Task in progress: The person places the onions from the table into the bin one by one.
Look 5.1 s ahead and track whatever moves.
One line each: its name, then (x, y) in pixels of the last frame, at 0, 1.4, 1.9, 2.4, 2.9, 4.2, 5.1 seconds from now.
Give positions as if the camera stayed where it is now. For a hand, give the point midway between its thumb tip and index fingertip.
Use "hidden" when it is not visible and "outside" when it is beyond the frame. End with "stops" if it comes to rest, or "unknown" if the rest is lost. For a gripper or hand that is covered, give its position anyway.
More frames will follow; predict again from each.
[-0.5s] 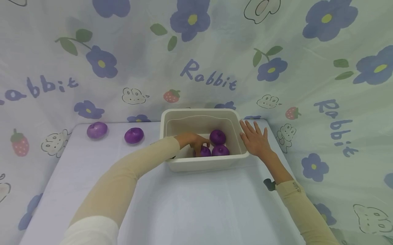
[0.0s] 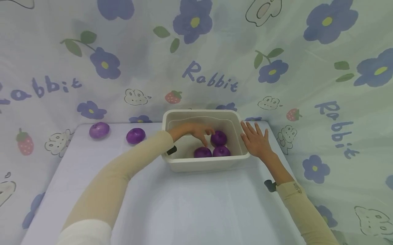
dark purple onion: (136, 136) (136, 136) (136, 136) (136, 135) (136, 135) (147, 108) (180, 99)
left hand: (204, 141) (142, 116) (131, 127) (129, 131) (128, 131) (139, 105) (174, 97)

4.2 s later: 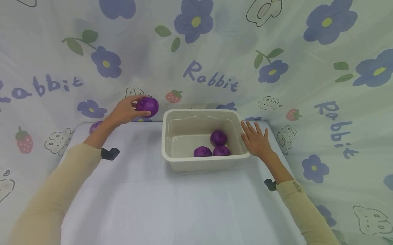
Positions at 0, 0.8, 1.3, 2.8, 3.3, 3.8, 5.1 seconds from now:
dark purple onion: (147, 107) (181, 98) (198, 103) (206, 130) (204, 133) (202, 136) (203, 138)
left hand: (140, 104) (174, 96) (191, 101) (202, 130) (199, 133) (198, 135) (198, 138)

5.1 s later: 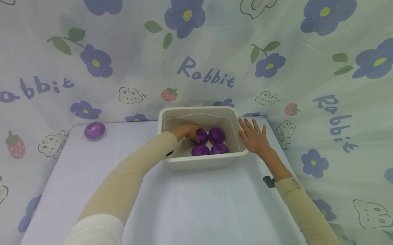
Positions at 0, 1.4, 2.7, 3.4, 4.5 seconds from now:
left hand: (195, 136) (194, 113) (96, 110) (85, 120) (84, 127)

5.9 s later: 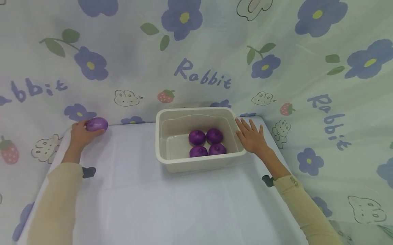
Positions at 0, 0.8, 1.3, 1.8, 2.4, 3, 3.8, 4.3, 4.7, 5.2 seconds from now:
light purple onion: (96, 125) (114, 114) (130, 107) (149, 103) (177, 112) (187, 125) (188, 141) (185, 147) (183, 151) (182, 154)
left hand: (86, 124) (106, 112) (121, 106) (142, 103) (170, 112) (180, 125) (182, 141) (178, 147) (176, 151) (175, 154)

